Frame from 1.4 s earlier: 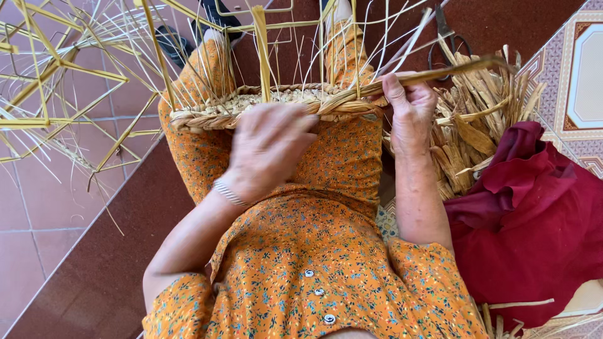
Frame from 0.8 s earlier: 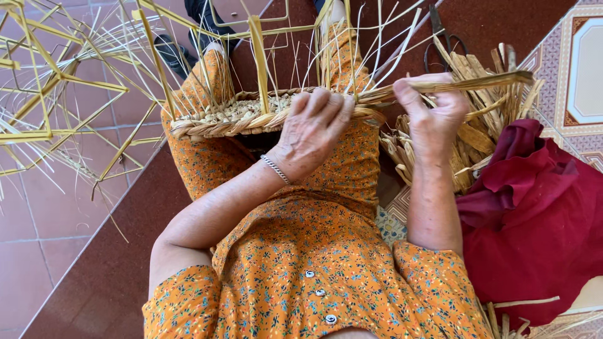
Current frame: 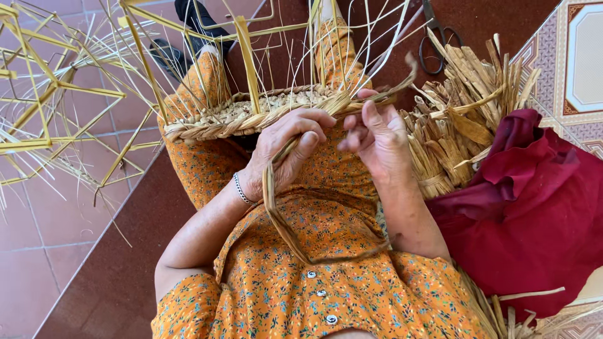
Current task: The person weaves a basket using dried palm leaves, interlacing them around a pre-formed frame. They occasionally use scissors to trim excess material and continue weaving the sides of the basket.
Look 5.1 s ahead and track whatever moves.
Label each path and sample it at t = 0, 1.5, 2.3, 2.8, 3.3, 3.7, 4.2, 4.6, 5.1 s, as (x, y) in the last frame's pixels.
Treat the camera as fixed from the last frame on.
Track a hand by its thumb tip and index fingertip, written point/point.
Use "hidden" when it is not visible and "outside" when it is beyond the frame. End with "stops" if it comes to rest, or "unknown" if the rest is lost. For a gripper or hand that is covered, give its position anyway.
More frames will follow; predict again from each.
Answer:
partly woven basket with frame: (259, 104) (253, 104) (255, 110) (260, 106) (257, 110) (261, 95) (267, 88) stops
dried leaf strip with brown end: (278, 217) (302, 155) (315, 181) (310, 164) (292, 152) (301, 129) (300, 110) stops
left hand: (319, 135)/(320, 136) (333, 88)/(323, 46) (331, 135)/(326, 95) (229, 138)/(227, 125) (195, 130)/(163, 104) (209, 138)/(171, 112) (186, 133)/(135, 107) (212, 134)/(201, 129) (283, 154)/(282, 138)
right hand: (376, 107)/(362, 100) (355, 79)/(339, 79) (347, 98)/(351, 85) (354, 91)/(354, 88) (357, 81)/(358, 81) (357, 46)/(358, 46) (361, 74)/(358, 61) (487, 115)/(476, 98) (374, 126)/(376, 117)

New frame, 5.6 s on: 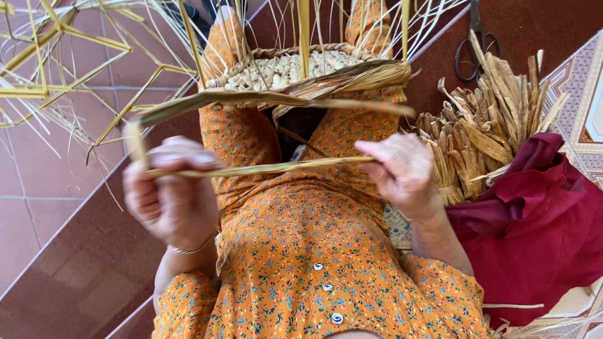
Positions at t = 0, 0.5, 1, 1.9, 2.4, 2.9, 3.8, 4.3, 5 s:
partly woven basket with frame: (301, 71) (301, 71) (301, 71) (295, 69) (286, 75) (292, 71) (294, 76) (297, 73) (295, 70)
long dried leaf strip: (226, 171) (137, 258) (213, 168) (262, 132) (316, 132) (282, 205) (308, 189) (248, 185) (236, 100)
left hand: (169, 183)/(179, 169) (56, 245)/(76, 244) (299, 144)/(297, 136) (384, 93)/(386, 65) (377, 57)/(370, 39) (354, 127)/(375, 112) (231, 163)/(230, 159) (329, 155)/(323, 118) (351, 114)/(351, 86)
right hand: (354, 167)/(360, 146) (298, 195)/(289, 179) (330, 150)/(339, 131) (394, 97)/(397, 91) (396, 69)/(396, 59) (375, 71)/(377, 62) (364, 72)/(383, 72) (367, 75)/(364, 72) (366, 85)/(368, 73)

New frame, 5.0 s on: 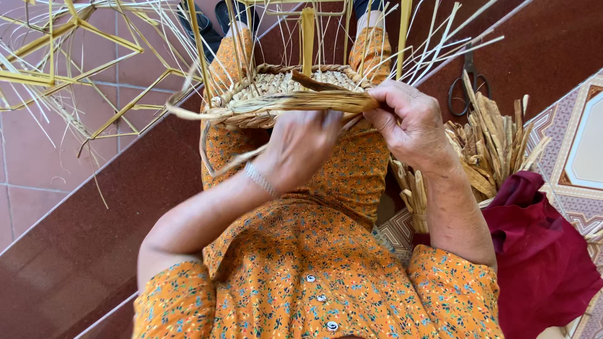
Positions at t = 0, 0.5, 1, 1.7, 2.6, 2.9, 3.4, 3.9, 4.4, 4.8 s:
long dried leaf strip: (240, 108) (240, 109) (215, 101) (223, 133) (229, 129) (232, 131) hidden hidden hidden hidden
left hand: (349, 133)/(351, 108) (316, 104)/(317, 109) (304, 119)/(316, 73) (296, 124)/(293, 109) (292, 152)/(305, 118) (313, 162)/(325, 149) (322, 109)/(313, 91) (296, 116)/(291, 92) (301, 147)/(298, 142) (225, 152)/(216, 133)
right hand: (365, 108)/(368, 97) (368, 107)/(364, 93) (353, 118)/(346, 111) (346, 100)/(357, 102) (341, 123)/(335, 102) (339, 106)/(339, 96) (343, 100)/(337, 91) (328, 108)/(330, 100) (331, 91)/(342, 99) (327, 86)/(345, 67)

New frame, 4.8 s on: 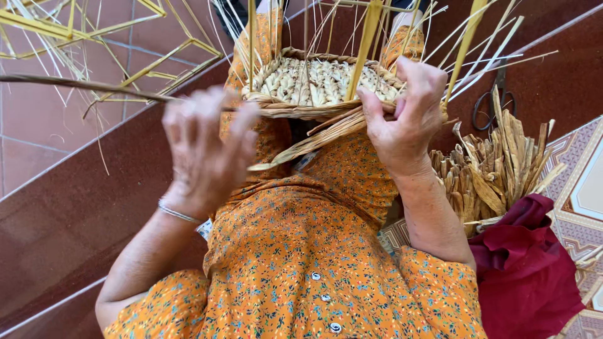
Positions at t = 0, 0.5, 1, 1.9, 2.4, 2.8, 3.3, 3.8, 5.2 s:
partly woven basket with frame: (334, 83) (337, 84) (342, 85) (343, 86) (340, 84) (338, 84) (335, 80) (335, 84) (357, 77)
dark metal scissors: (497, 92) (497, 92) (497, 92) (497, 92) (497, 92) (497, 92) (497, 92) (497, 92) (479, 89)
left hand: (254, 139)/(251, 118) (273, 87)/(259, 86) (343, 84)/(350, 23) (312, 80)/(323, 44) (335, 80)/(332, 74) (310, 125)/(304, 103) (169, 145)/(170, 146) (92, 164)/(136, 178) (334, 121)/(332, 105)
right hand: (367, 84)/(390, 67) (363, 120)/(358, 100) (374, 80)/(388, 63) (378, 73)/(381, 62) (364, 70)/(369, 42) (377, 65)/(386, 55) (340, 87)/(365, 84) (350, 71)/(364, 74) (459, 80)/(499, 57)

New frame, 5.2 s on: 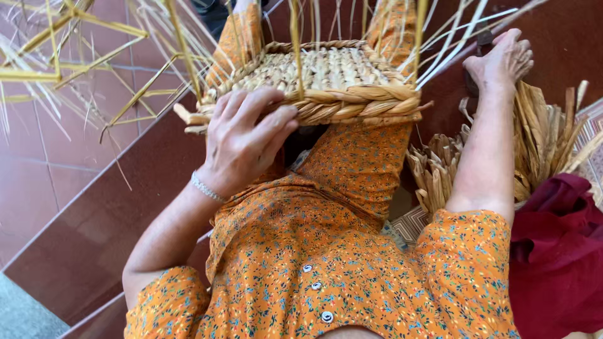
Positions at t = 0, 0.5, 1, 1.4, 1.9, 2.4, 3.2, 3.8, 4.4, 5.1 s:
partly woven basket with frame: (311, 75) (297, 81) (305, 80) (302, 78) (307, 76) (307, 75) (310, 76) (312, 79) (308, 78) (295, 83)
dark metal scissors: (482, 58) (485, 79) (469, 155) (380, 157) (375, 156) (365, 158) (355, 167) (347, 161) (413, 248) hidden
left hand: (295, 126)/(289, 110) (306, 120)/(298, 102) (318, 100)/(317, 73) (321, 102)/(315, 55) (322, 102)/(330, 60) (324, 101)/(330, 71) (325, 91)/(332, 62) (331, 100)/(327, 76) (312, 114)/(319, 82) (257, 132)/(254, 110)
right hand: (460, 51)/(505, 16) (483, 56)/(518, 20) (464, 162)/(476, 121) (392, 174)/(380, 143) (387, 176)/(373, 140) (369, 178)/(367, 133) (363, 177)/(363, 142) (348, 169)/(354, 133) (400, 238)/(418, 220) (412, 188)/(415, 180)

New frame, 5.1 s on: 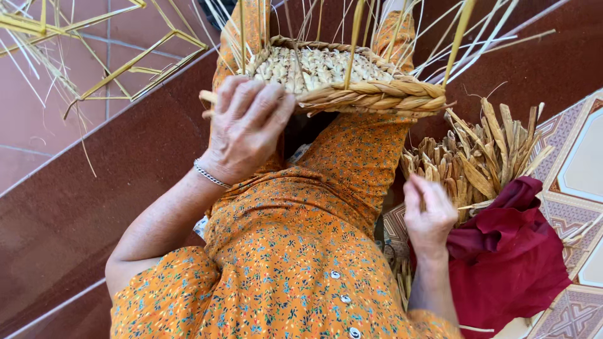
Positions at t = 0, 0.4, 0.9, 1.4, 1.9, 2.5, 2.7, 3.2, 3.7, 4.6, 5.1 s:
left hand: (286, 116)/(292, 93) (280, 106)/(269, 103) (273, 124)/(270, 105) (288, 135)/(302, 119) (292, 51)/(290, 51) (329, 96)/(317, 88) (317, 91)/(313, 64) (306, 109)/(302, 102) (272, 122)/(281, 91) (208, 94)/(220, 81) (263, 141)/(267, 134)
right hand: (410, 183)/(414, 175) (357, 86)/(359, 65) (343, 87)/(340, 77) (334, 94)/(336, 79) (344, 95)/(338, 79) (321, 96)/(320, 92) (318, 106)/(316, 91) (327, 103)/(336, 103) (323, 76)/(331, 60) (460, 154)/(459, 154) (285, 160)/(302, 150)

